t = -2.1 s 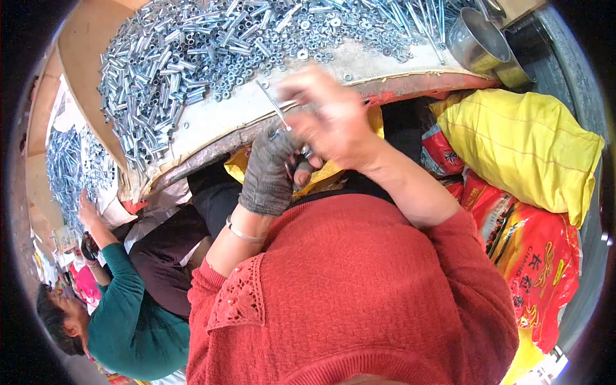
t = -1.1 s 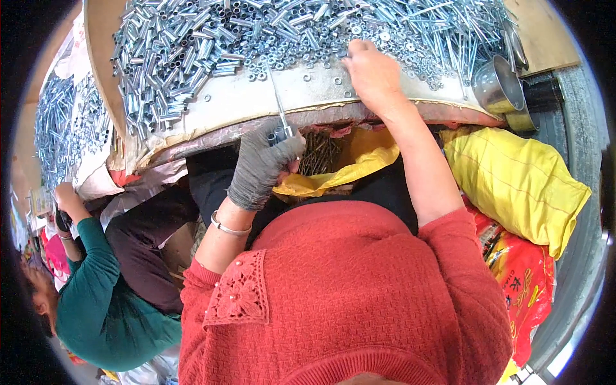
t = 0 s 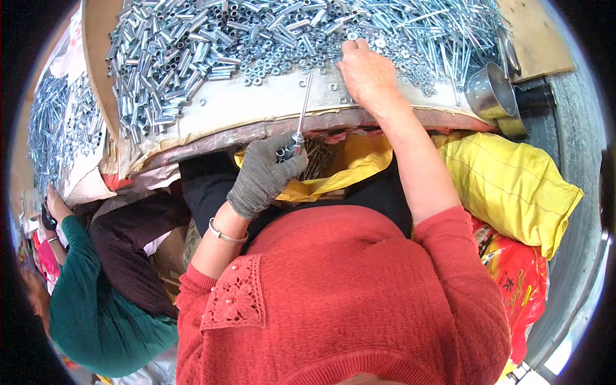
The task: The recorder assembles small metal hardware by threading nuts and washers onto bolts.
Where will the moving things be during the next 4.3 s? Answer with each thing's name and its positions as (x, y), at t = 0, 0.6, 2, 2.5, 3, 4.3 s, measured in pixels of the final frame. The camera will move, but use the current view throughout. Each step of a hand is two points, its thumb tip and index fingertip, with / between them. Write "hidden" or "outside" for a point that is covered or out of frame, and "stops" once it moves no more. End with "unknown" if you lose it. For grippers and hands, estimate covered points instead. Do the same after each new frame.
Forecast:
long steel bolt: (303, 111) (292, 116) (351, 120) (308, 92) (358, 118) hidden
handful of metal sleeves: (284, 153) (274, 156) (317, 162) (284, 144) hidden (296, 148)
left hand: (304, 159)/(296, 159) (293, 159)/(286, 160) (339, 164)/(326, 156) (313, 148)/(304, 143) (323, 153)/(320, 141) (288, 120)/(312, 123)
right hand: (345, 61)/(349, 55) (338, 64)/(341, 61) (311, 139)/(293, 128) (375, 101)/(341, 104) (344, 118)/(338, 125) (479, 90)/(474, 88)

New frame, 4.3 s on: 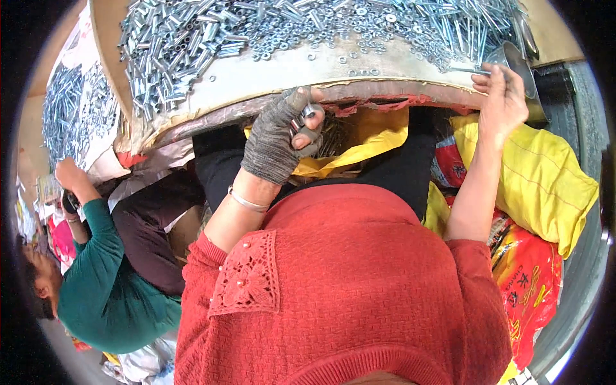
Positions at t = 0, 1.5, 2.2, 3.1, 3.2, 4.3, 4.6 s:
long steel bolt: (474, 71) (370, 86) (310, 95) (312, 94) (311, 95) (358, 121) (365, 127)
handful of metal sleeves: (301, 120) (297, 115) (309, 140) (313, 147) (312, 147) hidden hidden
flat steel washer: hidden hidden hidden hidden hidden (387, 102) (359, 128)
left hand: (292, 93)/(319, 96) (286, 81)/(308, 83) (315, 97)/(325, 116) (329, 114)/(331, 127) (328, 114)/(331, 127) (334, 148)/(328, 139) (340, 149)/(328, 145)
right hand: (494, 65)/(489, 64) (440, 78)/(425, 75) (339, 125)/(343, 122) (457, 55)/(456, 52) (458, 55)/(457, 52) (393, 95)/(382, 94) (392, 103)/(373, 101)

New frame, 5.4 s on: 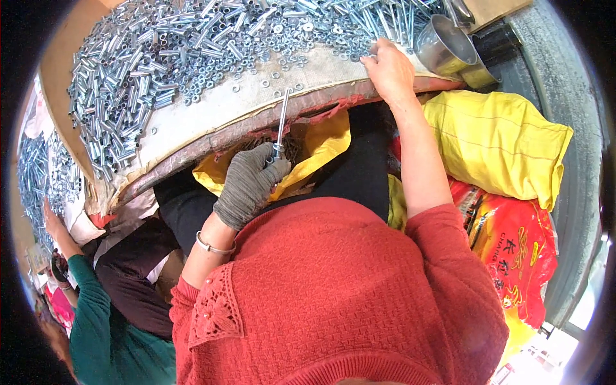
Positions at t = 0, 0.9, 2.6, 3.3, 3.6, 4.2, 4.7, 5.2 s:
long steel bolt: (281, 125) (293, 128) (192, 90) (291, 111) (297, 126) hidden hidden hidden
handful of metal sleeves: hidden hidden hidden hidden hidden (225, 168) (248, 171) (249, 172)
flat steel washer: (278, 146) (286, 153) hidden (268, 137) hidden hidden hidden hidden
left hand: (287, 164)/(280, 169) (293, 168)/(285, 173) (224, 131)/(221, 136) (270, 151)/(259, 147) (275, 159)/(268, 151) (232, 139)/(232, 132) (256, 145)/(265, 140) (248, 139)/(262, 145)
right hand: (365, 57)/(375, 51) (358, 60)/(365, 56) (278, 124)/(248, 113) (266, 110)/(270, 118) (271, 141)/(293, 150) (382, 41)/(388, 42) (373, 41)/(380, 42) (425, 64)/(423, 65)

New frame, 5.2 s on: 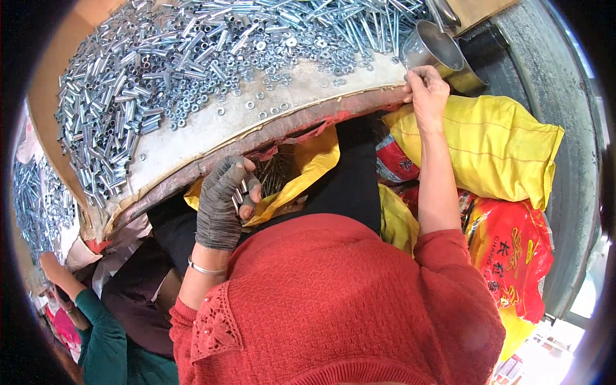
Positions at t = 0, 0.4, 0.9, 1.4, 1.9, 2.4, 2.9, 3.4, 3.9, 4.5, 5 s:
long steel bolt: hidden hidden hidden (385, 78) (300, 131) (285, 125) (272, 157) (216, 149) (231, 145) (224, 153) (265, 153)
handful of metal sleeves: (239, 196) (250, 194) (251, 192) (233, 180) (232, 181) (234, 183) hidden hidden hidden hidden hidden
left hand: (236, 163)/(250, 167) (245, 163)/(262, 173) (244, 161)/(261, 163) (220, 155)/(245, 144) (215, 149)/(237, 145) (221, 153)/(240, 147) (245, 161)/(257, 162) (218, 147)/(241, 158) (260, 168)/(262, 174) (253, 173)/(254, 186) (257, 188)/(245, 183)
right hand: (411, 72)/(408, 74) (381, 70)/(386, 79) (376, 48)/(381, 47) (408, 69)/(404, 67) (362, 101)/(342, 100) (350, 87)/(333, 92) (319, 100)/(303, 112) (243, 185)/(247, 191) (332, 78)/(340, 75) (320, 80)/(330, 73) (280, 125)/(283, 126)

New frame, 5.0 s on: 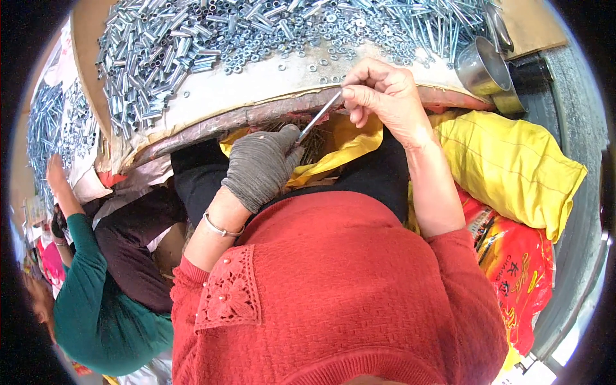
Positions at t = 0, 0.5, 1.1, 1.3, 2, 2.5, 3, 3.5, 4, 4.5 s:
long steel bolt: (319, 116) (305, 119) (269, 100) (290, 106) (336, 99) (304, 78) (326, 98) (307, 137) hidden hidden
flat steel washer: hidden (322, 101) (268, 125) (283, 133) (288, 122) (292, 112) (303, 123) hidden hidden hidden
left hand: (299, 150)/(287, 143) (283, 143)/(277, 135) (276, 142)/(267, 141) (284, 150)/(276, 145) (323, 148)/(314, 142) (298, 125)/(290, 121) (303, 137)/(294, 131) (289, 173)/(292, 161) (256, 102)/(265, 100) (300, 133)/(313, 123)
right hand: (345, 90)/(346, 92) (323, 86)/(317, 94) (304, 46)/(317, 41) (306, 73)/(304, 70) (307, 124)/(303, 116) (345, 72)/(294, 78) (310, 89)/(312, 100) (294, 153)/(303, 156) (439, 38)/(441, 43) (431, 69)/(437, 72)

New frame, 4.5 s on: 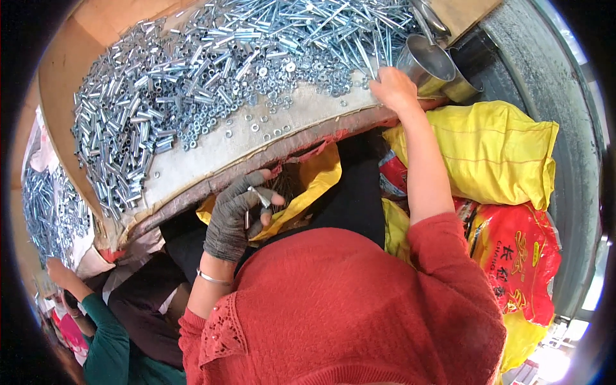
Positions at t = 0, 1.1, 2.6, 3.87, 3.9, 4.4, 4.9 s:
long steel bolt: (376, 64) (271, 179) (236, 175) (217, 169) (216, 170) (223, 172) (216, 169)
left hand: (257, 190)/(268, 176) (223, 169)/(234, 169) (255, 190)/(264, 193) (239, 202)/(240, 211) (238, 202)/(239, 212) (240, 203)/(237, 211) (236, 202)/(233, 207)
right hand: (374, 84)/(381, 84) (303, 189)/(308, 188) (335, 89)/(343, 84) (231, 108)/(231, 99) (235, 106)/(234, 99) (242, 105)/(240, 100) (240, 116)/(243, 104)

